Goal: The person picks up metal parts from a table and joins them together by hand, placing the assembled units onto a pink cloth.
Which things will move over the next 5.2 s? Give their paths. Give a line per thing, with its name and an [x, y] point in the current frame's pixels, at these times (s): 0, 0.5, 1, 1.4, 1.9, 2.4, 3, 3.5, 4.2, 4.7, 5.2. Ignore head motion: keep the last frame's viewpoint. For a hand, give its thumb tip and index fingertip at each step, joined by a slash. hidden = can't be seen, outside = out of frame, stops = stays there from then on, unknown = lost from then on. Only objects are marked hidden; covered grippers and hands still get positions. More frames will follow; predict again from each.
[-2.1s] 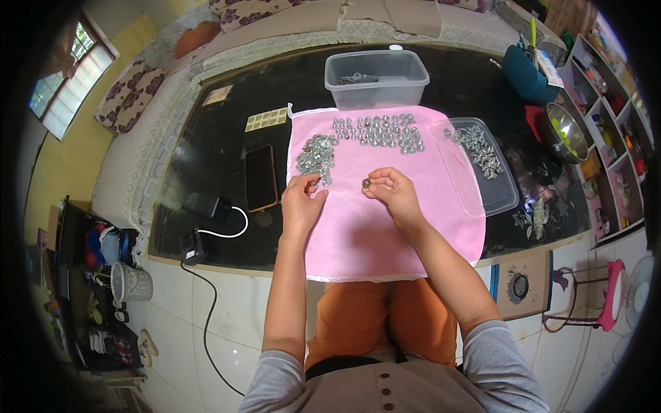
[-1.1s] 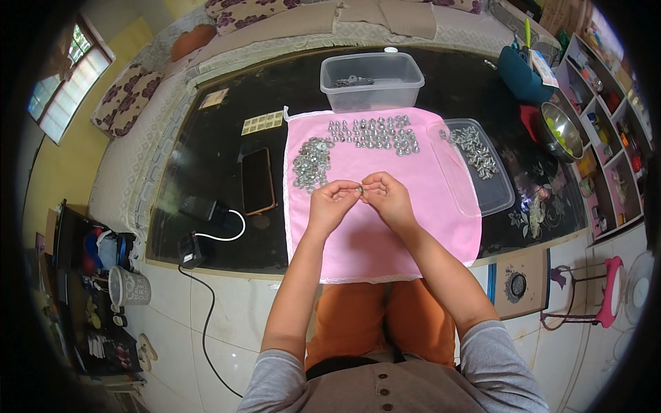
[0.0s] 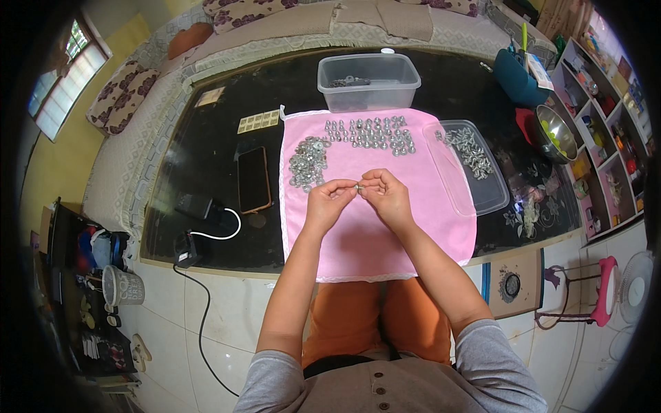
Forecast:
right hand: [363, 189]/[364, 179] [363, 190]/[362, 186] [363, 187]/[360, 186] [361, 186]/[359, 189] [361, 188]/[358, 193] [361, 189]/[361, 187] stops

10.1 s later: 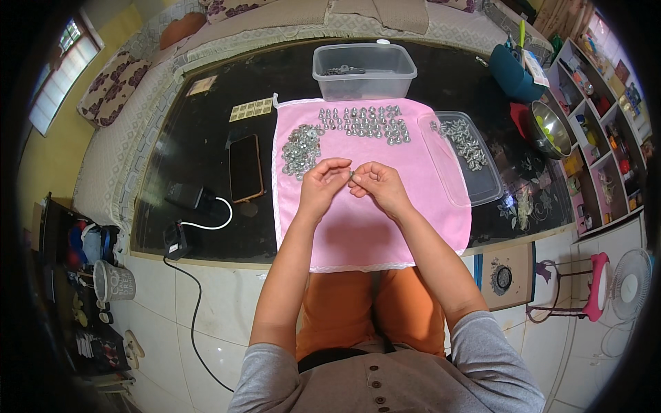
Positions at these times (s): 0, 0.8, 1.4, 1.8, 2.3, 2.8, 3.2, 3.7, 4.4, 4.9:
small metal bolt with washer: [351, 174] [352, 174] [351, 174] [351, 174] [351, 173] [352, 174] [336, 170] [379, 135] [383, 138] [382, 141]
left hand: [347, 174]/[348, 162] [348, 175]/[348, 163] [348, 175]/[348, 164] [350, 177]/[349, 163] [348, 177]/[347, 167] [347, 177]/[346, 166] [332, 171]/[328, 162] [375, 137]/[375, 130] [379, 141]/[380, 135] [334, 177]/[334, 171]

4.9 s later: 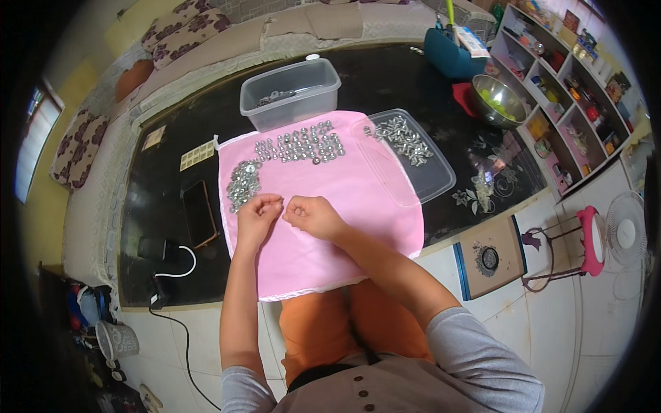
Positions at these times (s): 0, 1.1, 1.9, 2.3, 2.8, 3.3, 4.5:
flat metal washer: hidden hidden hidden hidden hidden [260, 206] [304, 200]
left hand: [279, 206]/[279, 199] [282, 206]/[283, 202] [287, 207]/[287, 202] [287, 206]/[286, 201] [246, 213]/[243, 203] [261, 209]/[258, 203] [297, 202]/[298, 200]
right hand: [286, 218]/[291, 218] [401, 151]/[399, 146] [383, 148]/[388, 145] [313, 196]/[314, 196] [313, 201]/[312, 200] [310, 202]/[310, 201] [309, 200]/[309, 195]

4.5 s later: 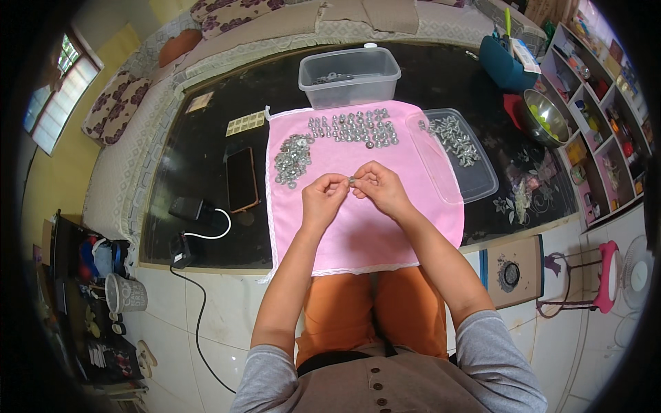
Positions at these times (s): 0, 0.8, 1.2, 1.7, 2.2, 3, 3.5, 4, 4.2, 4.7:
left hand: [344, 183]/[345, 181] [295, 172]/[295, 169] [347, 183]/[346, 181] [343, 180]/[342, 174] [302, 171]/[295, 165] [347, 185]/[345, 178] stops

